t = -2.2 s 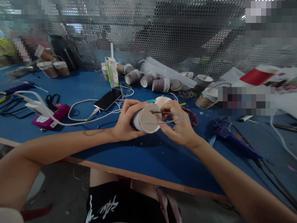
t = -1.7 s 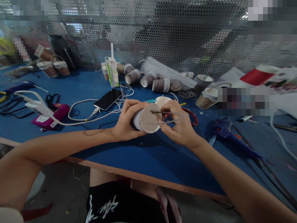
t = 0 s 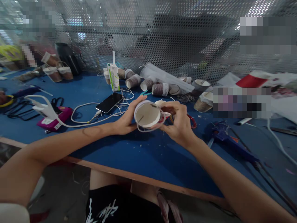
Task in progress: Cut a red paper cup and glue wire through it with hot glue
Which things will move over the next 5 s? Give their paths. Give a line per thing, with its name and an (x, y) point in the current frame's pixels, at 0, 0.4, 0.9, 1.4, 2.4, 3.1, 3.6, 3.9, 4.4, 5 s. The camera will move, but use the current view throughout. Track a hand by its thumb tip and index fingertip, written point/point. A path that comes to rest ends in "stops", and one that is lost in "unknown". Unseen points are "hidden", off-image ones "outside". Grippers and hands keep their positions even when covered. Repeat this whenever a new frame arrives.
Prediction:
twine-wrapped paper cup with wire handle: (147, 115) (138, 107) (146, 112) (146, 111) (145, 112) (148, 117) (147, 116) (146, 115) stops
left hand: (146, 127)/(145, 99) (142, 113)/(136, 96) (146, 123)/(145, 101) (145, 122)/(145, 100) (146, 122)/(147, 114) (141, 124)/(148, 121) (143, 124)/(146, 105) (142, 123)/(145, 101) (146, 129)/(143, 101) (139, 116)/(145, 102)
right hand: (151, 127)/(161, 107) (145, 128)/(160, 110) (147, 122)/(150, 127) (152, 119)/(154, 117) (155, 119)/(153, 126) (148, 130)/(150, 126) (151, 127)/(149, 132) (154, 123)/(155, 131) (160, 116)/(165, 128) (151, 124)/(151, 130)

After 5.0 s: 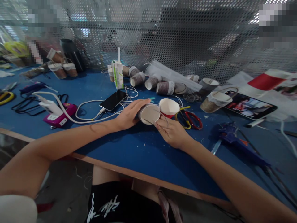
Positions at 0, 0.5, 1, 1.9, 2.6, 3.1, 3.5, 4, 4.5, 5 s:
twine-wrapped paper cup with wire handle: (149, 113) (148, 114) (148, 115) (159, 112) (155, 116) (154, 117) (154, 118) (153, 121) (156, 118) (157, 118)
red paper cup: (168, 109) (168, 109) (168, 99) (154, 94) stops
left hand: (143, 115)/(151, 101) (146, 114)/(155, 106) (140, 114)/(154, 106) (143, 130)/(152, 120) (146, 124)/(152, 122) (144, 132)/(149, 128) (142, 127)/(147, 128) (148, 133)/(147, 131) (144, 134)/(149, 127) (146, 130)/(147, 127)
right hand: (156, 124)/(156, 130) (148, 138)/(158, 133) (151, 129)/(157, 102) (151, 125)/(158, 102) (149, 124)/(153, 106) (148, 128)/(152, 107) (148, 130)/(151, 108) (149, 131)/(150, 110) (150, 129)/(153, 108) (153, 124)/(156, 106)

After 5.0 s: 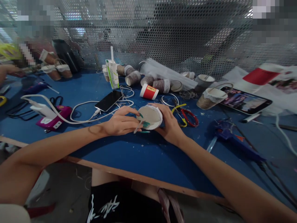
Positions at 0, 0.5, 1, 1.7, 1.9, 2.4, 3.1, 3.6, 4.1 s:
twine-wrapped paper cup with wire handle: (151, 117) (153, 116) (148, 114) (151, 113) (151, 113) (152, 113) (157, 114) stops
blue hot glue gun: (231, 136) (231, 136) (231, 136) (229, 135) (230, 134) (237, 128) (180, 129) (225, 119) (183, 114)
left hand: (141, 129)/(142, 127) (142, 127)/(141, 127) (141, 133)/(141, 130) (142, 133)/(141, 130) (142, 132)/(141, 128) (144, 136)/(145, 133) (149, 134)/(147, 133) (147, 129)/(146, 129) (148, 130)/(150, 127)
right hand: (149, 124)/(151, 105) (150, 123)/(153, 104) (151, 119)/(146, 103) (223, 141)/(227, 127) unknown

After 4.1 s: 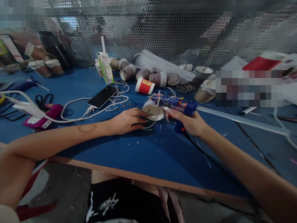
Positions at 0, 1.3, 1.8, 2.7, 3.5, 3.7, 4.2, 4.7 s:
blue hot glue gun: (179, 107) (177, 104) (179, 107) (180, 107) (177, 107) (177, 107) (190, 103) hidden
left hand: (144, 126)/(146, 122) (145, 131)/(148, 125) (148, 132)/(144, 121) (150, 133)/(144, 131) (139, 146)/(155, 139) (139, 146)/(155, 138) stops
right hand: (164, 109)/(168, 117) (163, 105)/(167, 117) (163, 106)/(166, 119) (161, 108)/(164, 117) (165, 108)/(165, 117) (166, 106)/(165, 115) (181, 99)/(176, 107) unknown

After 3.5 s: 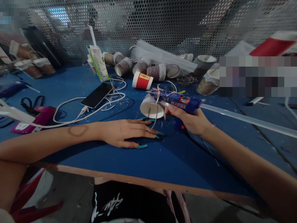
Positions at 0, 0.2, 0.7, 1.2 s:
blue hot glue gun: (182, 103) (184, 103) (200, 95) hidden
right hand: (166, 104)/(167, 114) (167, 101)/(166, 111) (184, 92)/(178, 101) unknown

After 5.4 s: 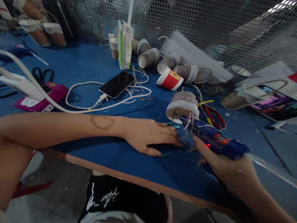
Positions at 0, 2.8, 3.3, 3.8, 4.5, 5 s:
blue hot glue gun: (217, 139) hidden hidden (224, 145) (242, 153) outside

